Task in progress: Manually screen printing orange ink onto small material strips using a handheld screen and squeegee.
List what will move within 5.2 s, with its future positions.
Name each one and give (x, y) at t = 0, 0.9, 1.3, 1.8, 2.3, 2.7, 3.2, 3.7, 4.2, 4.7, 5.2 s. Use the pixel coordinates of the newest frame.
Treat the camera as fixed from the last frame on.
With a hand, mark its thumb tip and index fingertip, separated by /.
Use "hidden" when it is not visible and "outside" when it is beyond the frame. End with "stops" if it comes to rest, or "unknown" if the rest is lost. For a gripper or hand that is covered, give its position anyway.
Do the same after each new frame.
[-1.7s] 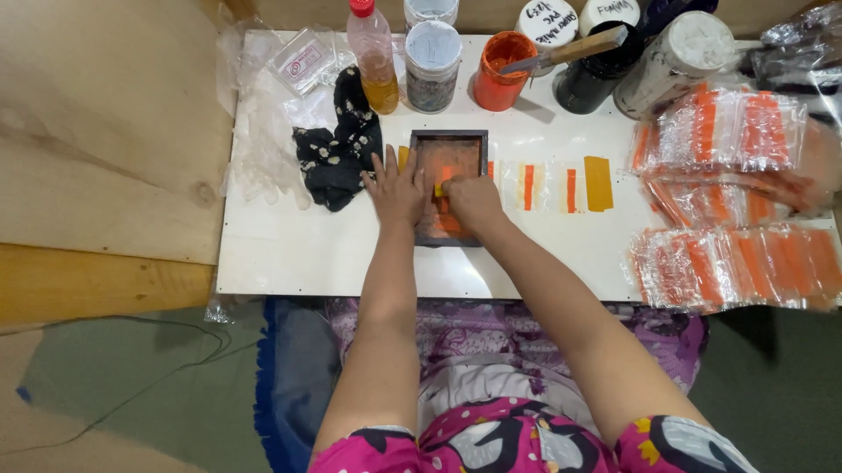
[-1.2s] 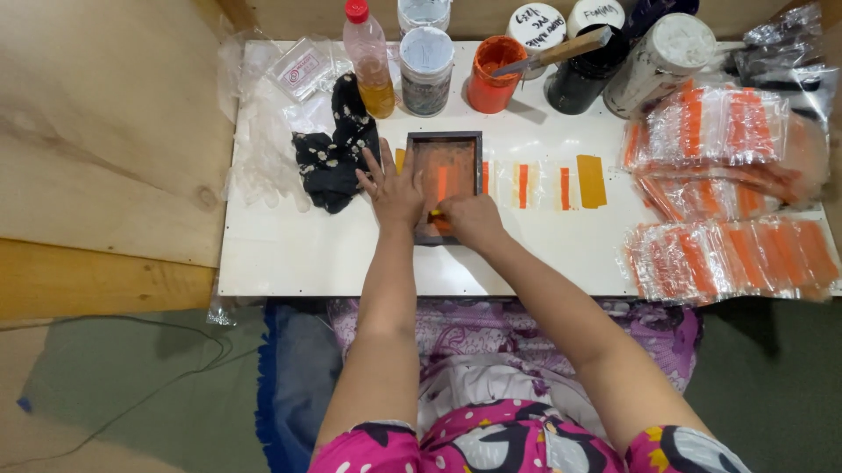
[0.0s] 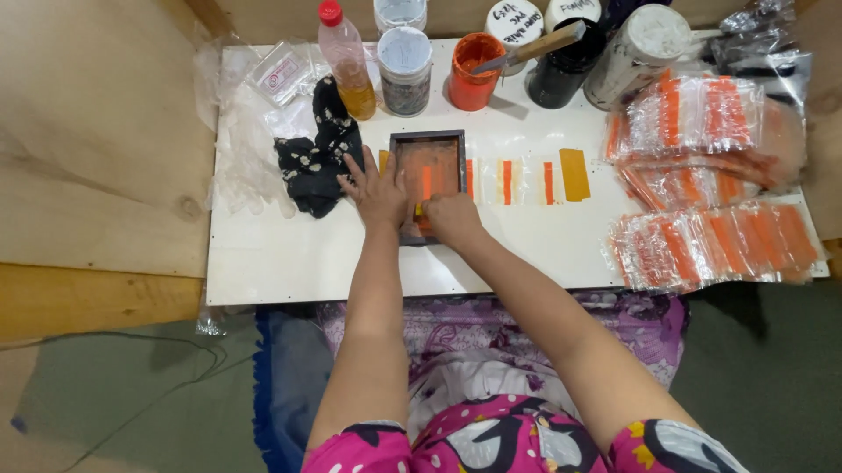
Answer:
dark wooden printing screen frame: (429, 187) (429, 187) (429, 187) (429, 187) (429, 187) (429, 187) (432, 185) (430, 177) (394, 163) (262, 181) (270, 192)
small yellow squeegee: (422, 210) (429, 220) (432, 225) (432, 225) (432, 225) (432, 225) (432, 225) (426, 219) (396, 209) (291, 217) (290, 232)
black patterned rag: (320, 155) (329, 152) (337, 169) (344, 180) (359, 203) (390, 208) stops
left hand: (404, 172)/(392, 157) (328, 192)/(326, 186) (348, 229)/(333, 215) (362, 234)/(358, 241) (355, 228)/(322, 215) (406, 203)/(392, 210) (398, 203)/(393, 211) (396, 200)/(392, 207) (357, 193)/(353, 198) (246, 223)/(246, 229) (256, 218)/(245, 219)
right hand: (436, 214)/(432, 217) (400, 206)/(394, 195) (343, 217)/(333, 212) (361, 236)/(356, 240) (483, 199)/(483, 189) (512, 205)/(502, 197) stops

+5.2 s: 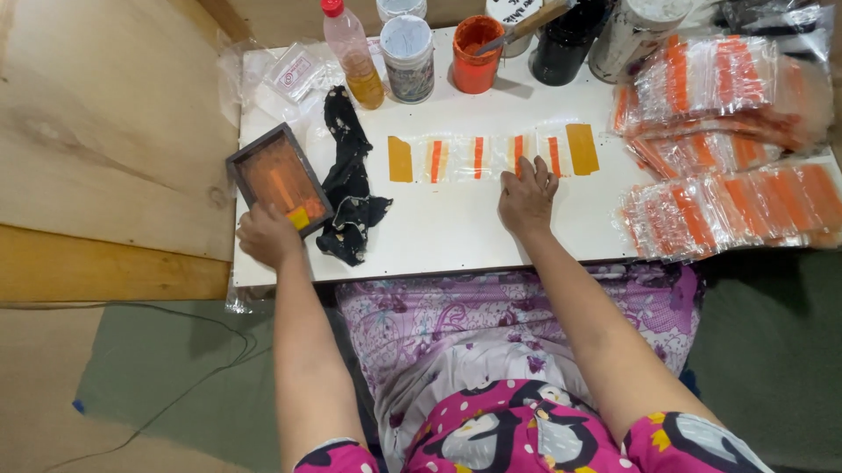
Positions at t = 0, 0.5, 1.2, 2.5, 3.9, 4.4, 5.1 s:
black patterned rag: (350, 184) (358, 183) (374, 194) (446, 228) (466, 223) (460, 226) (465, 215)
left hand: (271, 210)/(261, 211) (372, 204)/(364, 207) (320, 194)/(327, 188) (420, 216)/(417, 204) (463, 209)/(448, 184) (454, 209)/(445, 189) (466, 213)/(450, 180)
right hand: (510, 185)/(504, 184) (508, 187)/(506, 176) (506, 190)/(504, 186) (436, 214)/(425, 204) (464, 196)/(441, 172) (461, 215)/(440, 189) (467, 175)/(447, 161)

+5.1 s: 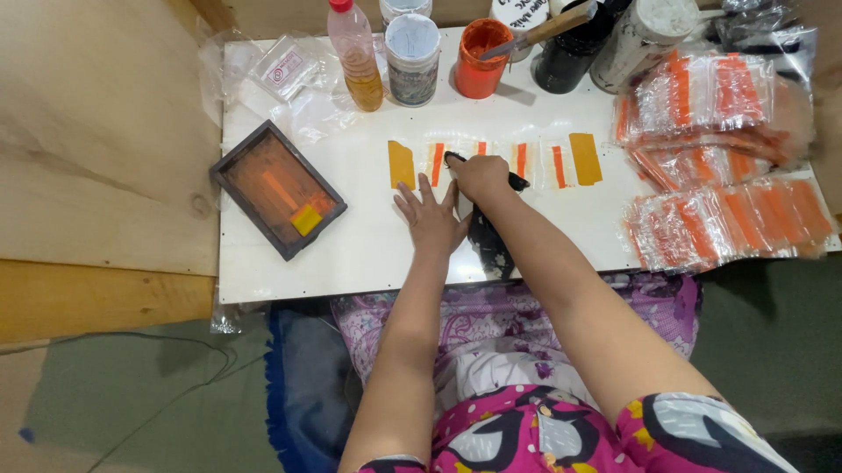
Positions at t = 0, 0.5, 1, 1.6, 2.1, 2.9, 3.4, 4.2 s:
black patterned rag: (488, 225) (498, 219) (492, 229) (493, 224) (499, 220) (492, 225) (477, 223) (437, 223)
left hand: (471, 218)/(453, 183) (476, 210)/(453, 184) (469, 215)/(452, 190) (472, 213)/(450, 186) (475, 213)/(450, 187) (471, 217)/(453, 191) (432, 194)/(429, 172) (386, 183)/(386, 181)
right hand: (468, 177)/(446, 162) (483, 168)/(457, 145) (467, 190)/(439, 181) (469, 171)/(445, 159) (486, 172)/(460, 156) (470, 187)/(442, 182) (461, 184)/(450, 179) (434, 193)/(430, 174)

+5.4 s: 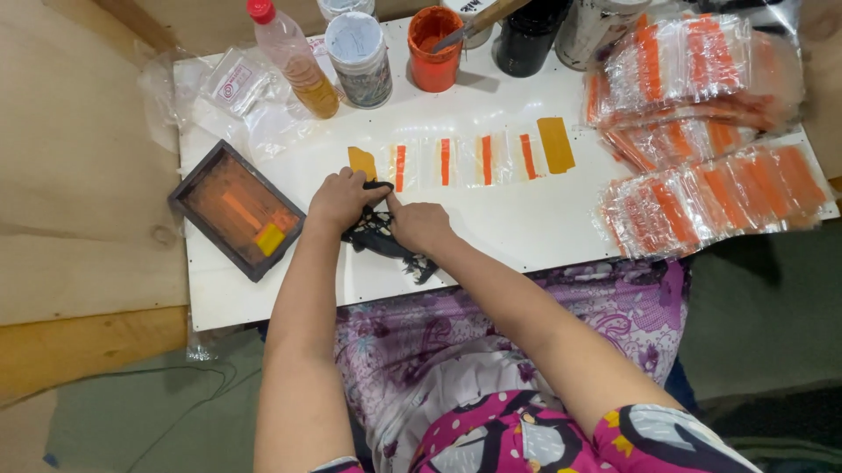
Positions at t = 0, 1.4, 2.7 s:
black patterned rag: (382, 233) (377, 218) (398, 248)
left hand: (365, 199)/(387, 189) (371, 161)/(389, 156) (380, 221)/(373, 224)
right hand: (396, 224)/(391, 198) (392, 223)/(389, 195) (405, 240)/(406, 232)

